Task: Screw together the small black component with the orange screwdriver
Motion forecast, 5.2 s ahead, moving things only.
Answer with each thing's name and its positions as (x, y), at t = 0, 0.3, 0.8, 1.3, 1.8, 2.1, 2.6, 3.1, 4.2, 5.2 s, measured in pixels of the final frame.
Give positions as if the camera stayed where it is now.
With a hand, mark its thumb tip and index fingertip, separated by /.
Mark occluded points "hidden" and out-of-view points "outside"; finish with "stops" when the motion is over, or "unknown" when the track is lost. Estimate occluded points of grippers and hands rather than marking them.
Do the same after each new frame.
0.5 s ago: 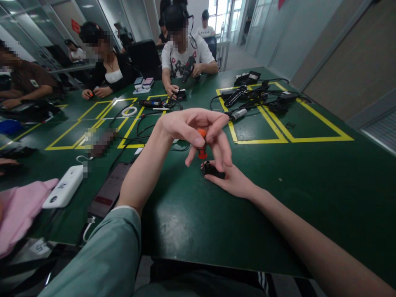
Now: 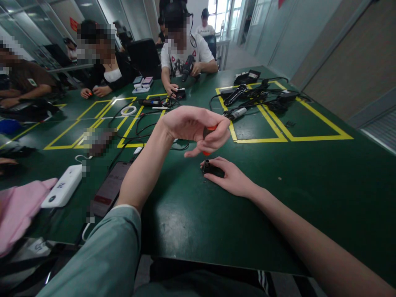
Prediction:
orange screwdriver: (207, 148) (206, 149) (215, 139) (220, 141) (225, 143) (228, 145) (222, 138) (220, 141) (219, 145) (216, 144)
black component with metal stem: (214, 170) (215, 169) (212, 169) (214, 170) (219, 169) (222, 170) (223, 171) stops
small black end cap: (204, 166) (205, 165) (203, 166) hidden hidden hidden (214, 167) stops
left hand: (222, 119)/(210, 133) (225, 153)/(216, 134) (228, 144)/(223, 147) (216, 141)/(225, 132) (218, 150)/(253, 112) (231, 152)/(248, 121) (219, 145)/(246, 112) (218, 144)/(242, 118) (222, 144)/(244, 120) (223, 140)/(249, 113)
right hand: (204, 176)/(200, 168) (204, 175)/(200, 169) (203, 175)/(200, 168) (201, 175)/(199, 169) (208, 174)/(206, 168) (211, 174)/(210, 169) (213, 174)/(207, 157) (216, 173)/(208, 158) stops

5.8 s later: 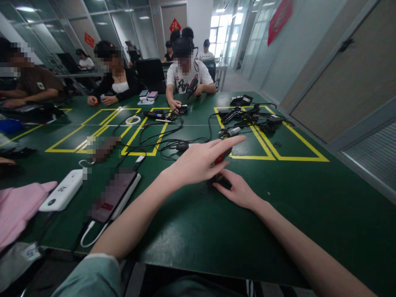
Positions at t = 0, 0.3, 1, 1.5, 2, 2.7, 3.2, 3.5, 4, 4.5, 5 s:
orange screwdriver: (218, 162) (218, 159) (216, 158) (212, 157) (210, 156) (217, 153) (215, 153) (213, 156) (210, 157) (215, 157) (215, 158)
left hand: (221, 162)/(245, 137) (218, 161)/(245, 134) (217, 161)/(238, 135) (216, 160)/(234, 134) (216, 157)/(229, 134) (214, 157)/(233, 130) (216, 156)/(231, 136) (215, 158)/(236, 131) (215, 160)/(235, 133) (221, 158)/(236, 140) (219, 157)/(236, 146)

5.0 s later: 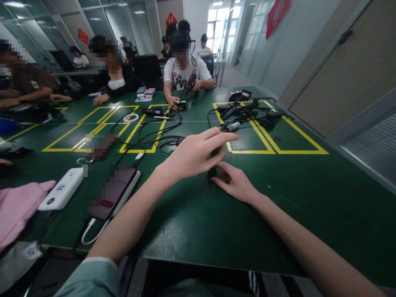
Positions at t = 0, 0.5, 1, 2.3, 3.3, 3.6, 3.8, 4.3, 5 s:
left hand: (219, 152)/(236, 140) (220, 153)/(239, 126) (219, 152)/(234, 129) (216, 150)/(238, 125) (217, 151)/(238, 126) (216, 151)/(238, 125) (217, 151)/(237, 126) (220, 151)/(238, 127) (220, 150)/(232, 130)

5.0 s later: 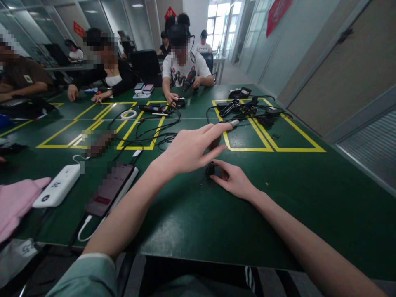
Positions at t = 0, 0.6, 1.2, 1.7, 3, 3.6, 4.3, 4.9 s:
orange screwdriver: (213, 147) (210, 148) (208, 148) (208, 145) (209, 145) (208, 145) (188, 150) (186, 174)
black component with metal stem: (220, 172) (220, 172) (220, 173) (220, 172) (220, 173) (220, 172) (223, 168) (222, 164)
left hand: (219, 146)/(231, 126) (215, 143)/(230, 126) (216, 143)/(221, 131) (214, 141)/(213, 140) (217, 142)/(214, 141) (215, 141)/(214, 139) (183, 123)/(180, 128) (194, 155)/(191, 158)
right hand: (212, 176)/(207, 163) (212, 175)/(207, 162) (212, 175)/(206, 162) (212, 176)/(206, 162) (213, 177)/(207, 161) (212, 177)/(207, 161) (216, 172)/(211, 152) (225, 161)/(224, 158)

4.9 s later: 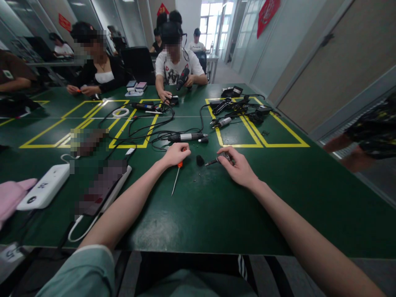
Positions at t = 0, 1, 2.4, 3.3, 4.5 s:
black component with metal stem: (215, 161) (215, 153) (215, 156) (217, 154) hidden
small black end cap: (200, 160) (193, 155) (198, 161) hidden hidden
left hand: (188, 153)/(185, 156) (196, 162)/(198, 156) (196, 167)/(199, 161) (185, 153)/(192, 151) (187, 153)/(193, 153)
right hand: (218, 157)/(217, 155) (218, 155)/(227, 156) (212, 165)/(214, 151) (187, 172)/(189, 167) (268, 164)/(270, 165)

